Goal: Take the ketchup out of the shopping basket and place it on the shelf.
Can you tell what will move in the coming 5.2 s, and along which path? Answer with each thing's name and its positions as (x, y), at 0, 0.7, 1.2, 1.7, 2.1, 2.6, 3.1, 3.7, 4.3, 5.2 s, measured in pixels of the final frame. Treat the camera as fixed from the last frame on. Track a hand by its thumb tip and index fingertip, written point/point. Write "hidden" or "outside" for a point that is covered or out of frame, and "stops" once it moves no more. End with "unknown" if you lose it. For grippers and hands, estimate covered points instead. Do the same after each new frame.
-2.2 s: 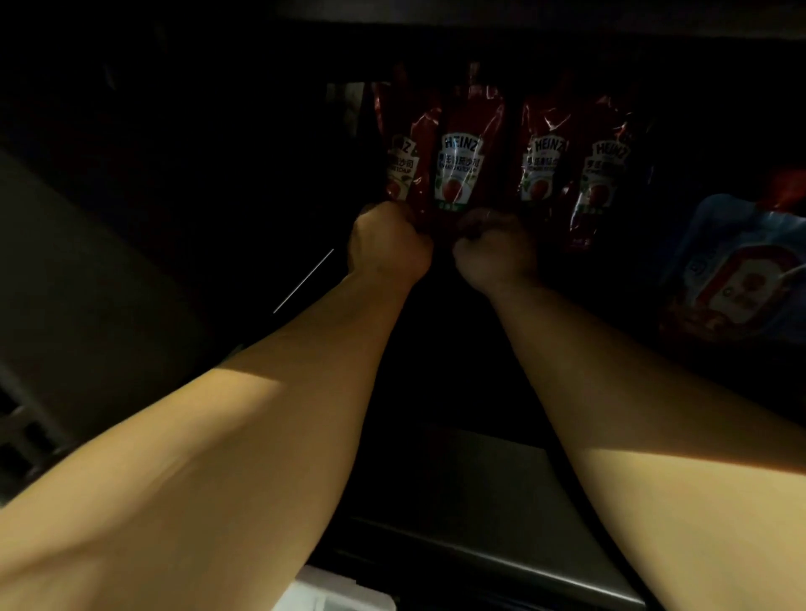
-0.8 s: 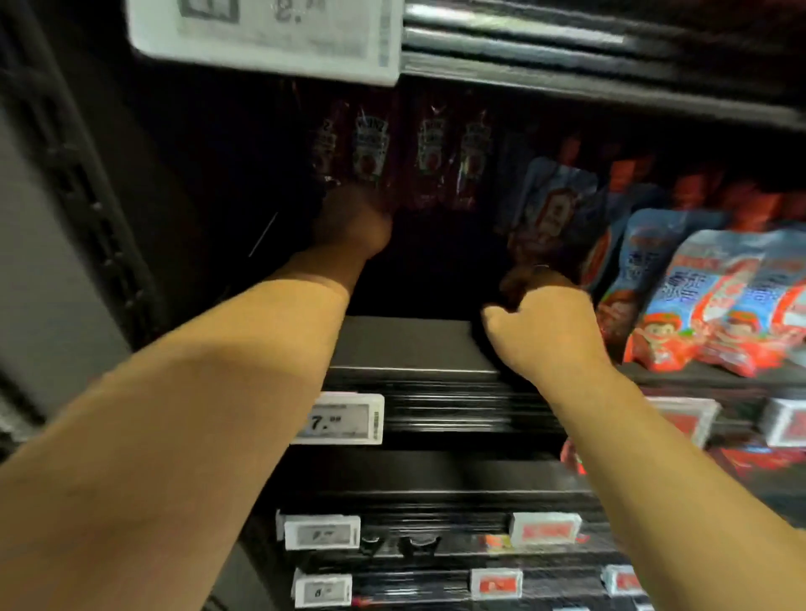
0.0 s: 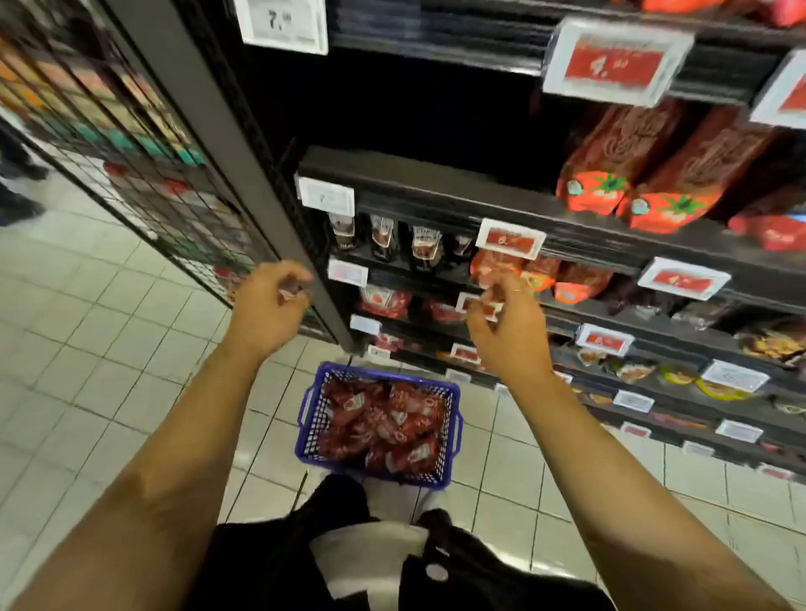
red Heinz ketchup pouch: hidden (328, 432) (342, 434) (358, 430) (346, 415) (340, 338) (323, 340) (199, 246) (220, 119) outside
red Heinz ketchup pouch: hidden (389, 440) (401, 453) (409, 454) (397, 417) (425, 359) (419, 358) (269, 223) (302, 102) outside
left hand: (300, 297)/(308, 282) (315, 486)/(317, 477) (354, 461)/(351, 436) (356, 441)/(348, 435) (354, 433)/(355, 415) (343, 327)/(359, 326) (316, 330)/(344, 315) (199, 245)/(194, 218) (209, 79)/(208, 67) outside
right hand: (476, 305)/(482, 287) (419, 467)/(422, 468) (395, 437)/(397, 445) (406, 450)/(404, 447) (387, 413)/(389, 414) (401, 371)/(402, 345) (402, 340)/(399, 327) (216, 220)/(225, 209) (230, 38)/(228, 69) outside

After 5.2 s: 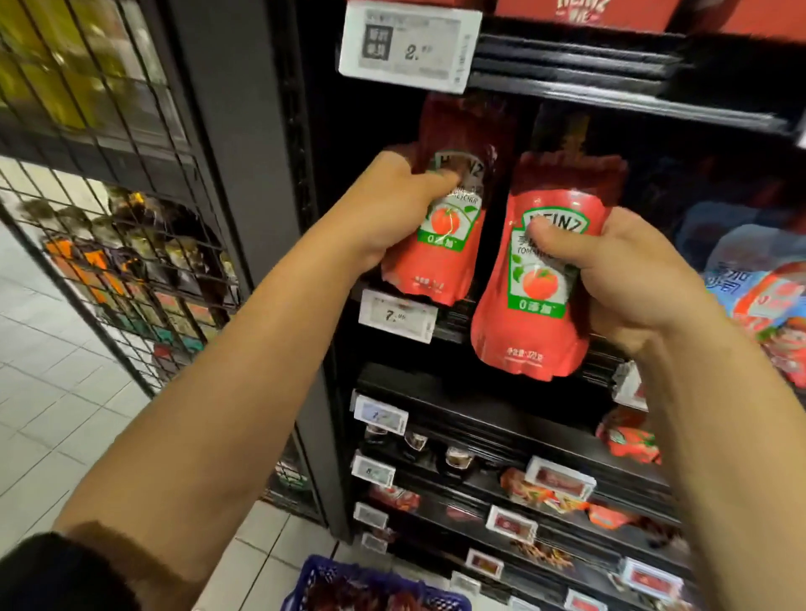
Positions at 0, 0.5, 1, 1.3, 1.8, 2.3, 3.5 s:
red Heinz ketchup pouch: (447, 208) (463, 185) (485, 160) (476, 147) (459, 139) (458, 137) (540, 122)
red Heinz ketchup pouch: (544, 265) (555, 201) (561, 191) (581, 188) (545, 219) (587, 143) (591, 129)
left hand: (454, 182)/(462, 185) (468, 249)/(447, 183) (494, 213)/(479, 146) (476, 201)/(457, 143) (470, 173)/(443, 149) (458, 181)/(432, 132) (526, 192)/(536, 136)
right hand: (525, 231)/(517, 229) (536, 169)/(553, 147) (542, 202)/(576, 185) (564, 197)/(602, 183) (548, 193)/(548, 200) (533, 152)/(612, 151) (547, 155)/(610, 138)

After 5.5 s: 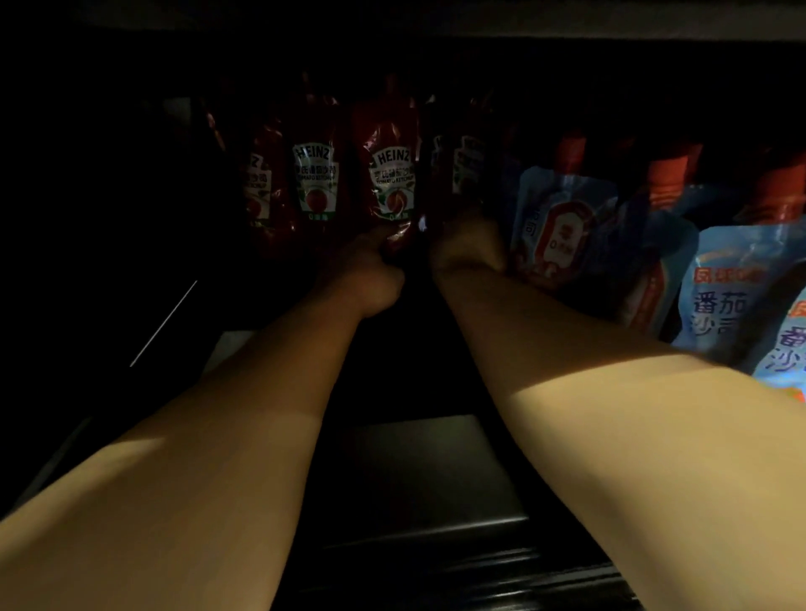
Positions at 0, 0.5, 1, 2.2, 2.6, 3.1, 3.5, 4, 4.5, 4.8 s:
red Heinz ketchup pouch: (390, 168) (393, 171) (390, 175) (401, 187) stops
red Heinz ketchup pouch: hidden (466, 162) (462, 165) (462, 167) (468, 186) stops
left hand: (392, 271)/(396, 217) (394, 271)/(393, 215) (368, 246)/(371, 221) (327, 229)/(247, 202) (314, 220)/(249, 197) (314, 326)/(322, 311) (226, 523)/(236, 490) outside outside outside

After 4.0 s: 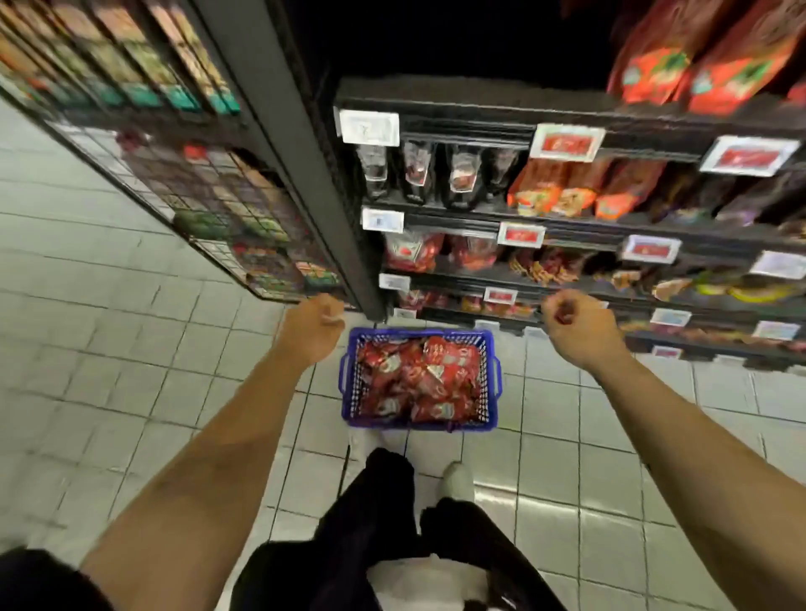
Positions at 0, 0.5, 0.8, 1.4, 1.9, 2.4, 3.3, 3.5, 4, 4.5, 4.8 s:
red Heinz ketchup pouch: (388, 363) (388, 363) (389, 356) (398, 356) (376, 354) (326, 244) outside outside outside outside outside
red Heinz ketchup pouch: (426, 377) (426, 377) (417, 371) (432, 371) (445, 342) (374, 233) outside outside outside outside outside
left hand: (338, 322)/(340, 315) (360, 415)/(357, 403) (388, 368)/(385, 357) (397, 371)/(391, 356) (389, 349)/(388, 344) (354, 206)/(386, 223) outside outside outside outside outside
right hand: (549, 317)/(548, 320) (454, 424)/(456, 419) (410, 383)/(421, 367) (420, 384)/(431, 368) (458, 343)/(451, 338) (351, 293)/(357, 255) outside outside outside outside outside

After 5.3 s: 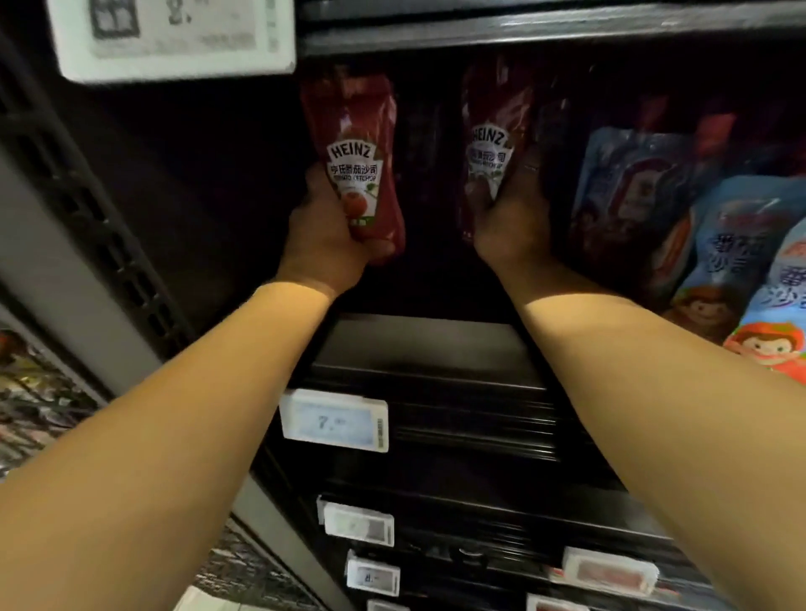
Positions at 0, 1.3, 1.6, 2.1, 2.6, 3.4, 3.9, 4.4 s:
red Heinz ketchup pouch: (355, 170) (373, 148) (372, 142) (371, 139) (374, 140) (372, 138) (364, 135) (362, 162)
red Heinz ketchup pouch: (491, 154) (483, 157) (448, 150) (426, 143) (421, 141) (421, 137) (417, 138) (413, 158)
left hand: (388, 247)/(339, 180) (410, 189)/(360, 175) (395, 192)/(352, 163) (400, 196)/(347, 123) (398, 193)/(361, 132) (400, 193)/(355, 144) (384, 191)/(354, 163) (360, 236)/(360, 224)
right hand: (477, 177)/(528, 139) (488, 165)/(513, 160) (446, 163)/(467, 160) (420, 189)/(455, 148) (423, 201)/(442, 154) (427, 211)/(441, 170) (418, 211)/(442, 170) (505, 235)/(510, 223)

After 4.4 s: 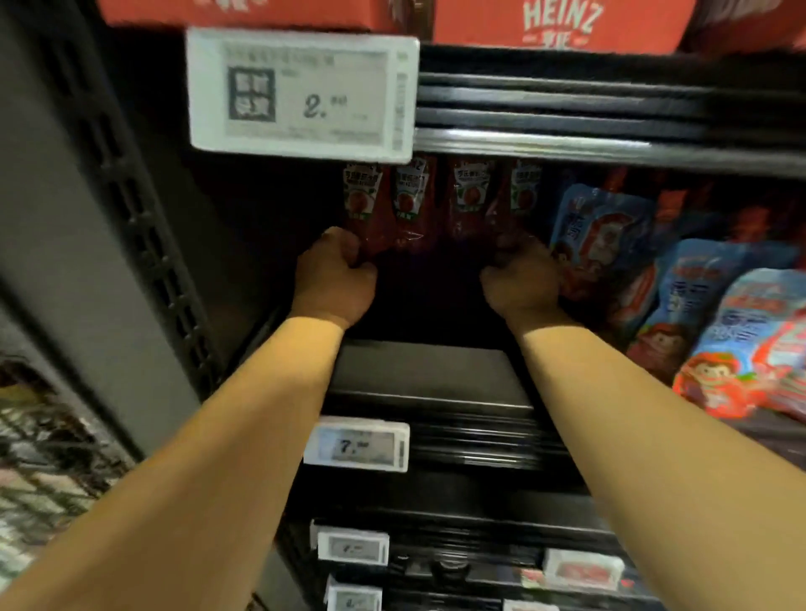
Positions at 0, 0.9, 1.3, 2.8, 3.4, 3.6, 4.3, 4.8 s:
red Heinz ketchup pouch: hidden outside outside outside outside outside (408, 409) (396, 260)
red Heinz ketchup pouch: hidden outside outside outside outside outside (794, 541) (545, 312)
left hand: (359, 263)/(359, 252) outside outside outside outside outside (473, 435)/(454, 401) (419, 262)/(409, 240)
right hand: (492, 268)/(494, 256) outside outside outside outside outside (643, 451)/(611, 430) (547, 277)/(527, 308)

